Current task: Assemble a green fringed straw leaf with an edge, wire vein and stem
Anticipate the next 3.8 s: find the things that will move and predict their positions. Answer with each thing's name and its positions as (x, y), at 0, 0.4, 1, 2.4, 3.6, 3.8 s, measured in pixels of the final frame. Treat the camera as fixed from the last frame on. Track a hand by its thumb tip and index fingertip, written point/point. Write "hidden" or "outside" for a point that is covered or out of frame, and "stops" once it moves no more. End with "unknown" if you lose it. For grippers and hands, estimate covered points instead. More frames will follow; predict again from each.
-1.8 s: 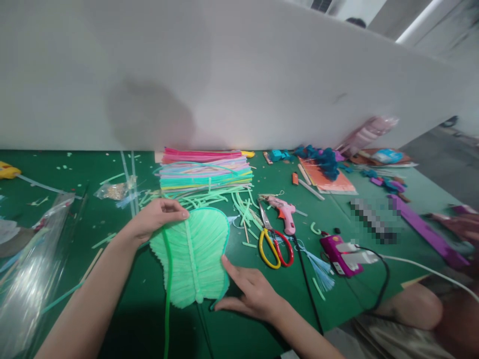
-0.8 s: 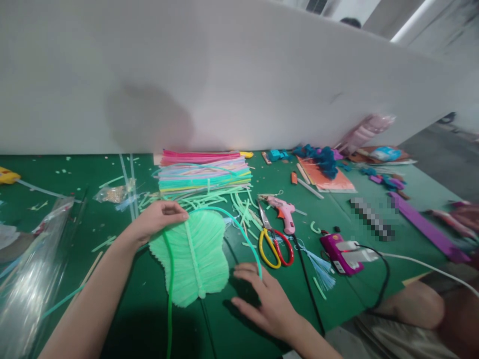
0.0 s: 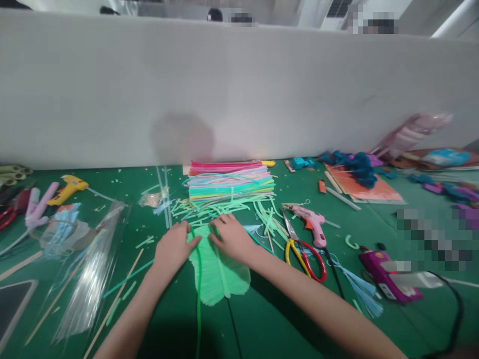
green fringed leaf: (219, 264) (220, 264) (218, 265) (225, 266) (229, 261) (232, 261)
dark green pipe cleaner: (199, 289) (125, 286) (186, 221) (206, 220) (198, 219) (171, 255)
left hand: (197, 236)/(190, 235) (198, 224)/(202, 225) (200, 220)/(202, 223) (200, 221)/(200, 223) (196, 223)/(195, 224) (193, 226)/(195, 227)
right hand: (211, 236)/(211, 228) (212, 234)/(210, 223) (211, 226)/(207, 218) (215, 225)/(218, 221) (222, 222)/(224, 221) (224, 222)/(226, 221)

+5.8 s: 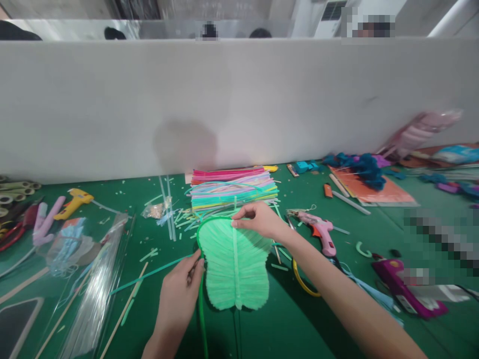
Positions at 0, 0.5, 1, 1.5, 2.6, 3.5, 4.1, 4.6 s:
green fringed leaf: (235, 262) (235, 261) (236, 261) (235, 261) (235, 263) (234, 262) (235, 267) (227, 284)
dark green pipe cleaner: (202, 264) (204, 263) (206, 262) (204, 263) (203, 265) (201, 264) (193, 260) (184, 278)
left hand: (206, 262)/(204, 251) (207, 264)/(201, 256) (202, 283)/(207, 266) (209, 303)/(208, 274) (210, 311)/(210, 294) (214, 306)/(210, 293) (199, 284)/(195, 269) (215, 230)/(214, 239)
right hand: (231, 225)/(234, 222) (231, 224)/(233, 221) (233, 224)/(235, 221) (233, 224)/(235, 222) (232, 227)/(234, 224) (232, 225)/(234, 223) (232, 229)/(235, 223) (223, 241)/(223, 230)

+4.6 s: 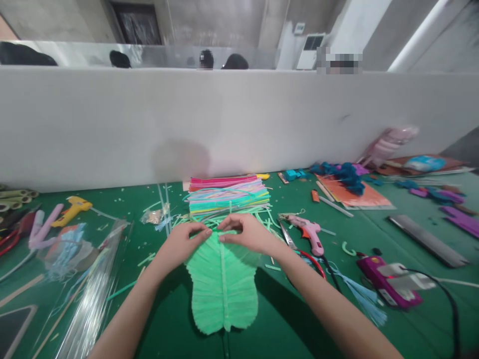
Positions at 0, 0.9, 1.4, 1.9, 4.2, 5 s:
green fringed leaf: (223, 279) (211, 269) (210, 265) (224, 274) (242, 289) (242, 289)
dark green pipe cleaner: (182, 274) (168, 295) (179, 287) (191, 296) stops
left hand: (212, 230)/(210, 239) (188, 235)/(188, 235) (185, 240)/(189, 237) (196, 250)/(198, 244) (225, 208)/(223, 203) (212, 185)/(212, 186)
right hand: (219, 239)/(219, 229) (250, 245)/(242, 241) (233, 262)/(235, 242) (246, 251)/(238, 248) unknown

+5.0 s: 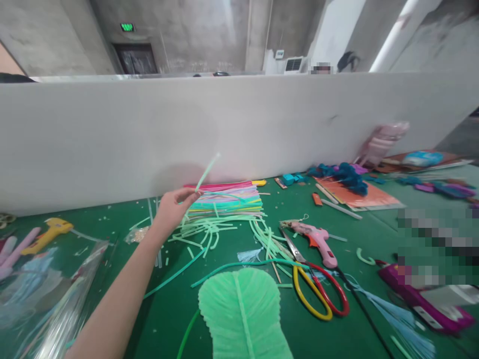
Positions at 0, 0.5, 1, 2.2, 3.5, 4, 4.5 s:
light green pipe cleaner: (196, 189) (184, 280) (193, 310) (213, 296) hidden hidden (227, 275)
light green pipe cleaner: hidden hidden (199, 206) (245, 264) hidden hidden hidden
orange lighter: (317, 199) (317, 199) (317, 199) (317, 199) (317, 199) (303, 202) (282, 205)
picture-printed lighter: (280, 182) (280, 182) (280, 182) (280, 182) (284, 183) (288, 190) (295, 202)
left hand: (199, 192)/(201, 194) (203, 230)/(205, 238) (205, 276)/(202, 282) (223, 285)/(230, 296) unknown

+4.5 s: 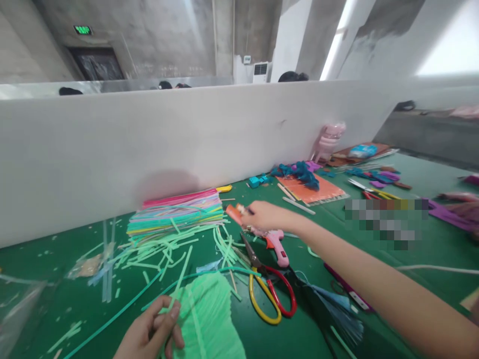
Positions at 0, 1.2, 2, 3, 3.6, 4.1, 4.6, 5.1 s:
light green pipe cleaner: (174, 299) (128, 355) (150, 283) (151, 264) (130, 311) stops
light green pipe cleaner: hidden (134, 340) (156, 284) (159, 270) (155, 291) (155, 300) (156, 300) (151, 332)
orange lighter: (234, 214) (162, 315) (192, 268) (199, 257) stops
picture-printed lighter: (245, 210) (166, 341) (198, 290) (189, 304) (170, 296) (169, 301) (166, 314) (166, 330)
left hand: (183, 303)/(183, 314) (140, 302)/(156, 299) (157, 310)/(153, 305) (150, 279)/(151, 282) (155, 306)/(158, 292) (155, 311)/(158, 302) (155, 308)/(155, 300) (172, 324)/(173, 322)
right hand: (237, 220)/(250, 229) (166, 329)/(173, 348) (203, 284)/(201, 269) (203, 277)/(199, 304) (183, 288)/(190, 303) (184, 290)/(191, 302) (185, 286)/(187, 318) (181, 287)/(192, 336)

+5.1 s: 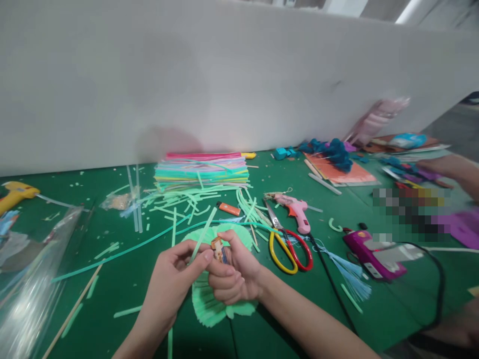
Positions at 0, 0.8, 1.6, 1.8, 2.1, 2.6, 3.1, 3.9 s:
light green pipe cleaner: (193, 256) (191, 256) (189, 259) (190, 258) (207, 253) (197, 244) (197, 247) (195, 243)
picture-printed lighter: (221, 253) (219, 254) (218, 256) (219, 258) (219, 252) (208, 251) (209, 253) (205, 259)
left hand: (213, 254)/(211, 253) (211, 255)/(208, 260) (209, 263)/(208, 261) (212, 254)/(208, 254) (220, 249)/(217, 239) (209, 241)/(207, 251) (210, 244)/(203, 259) (204, 244)/(208, 251)
right hand: (215, 228)/(230, 266) (214, 234)/(230, 269) (212, 239)/(228, 272) (212, 231)/(209, 254) (221, 228)/(214, 246) (213, 236)/(209, 238) (213, 239)/(211, 241) (214, 241)/(210, 245)

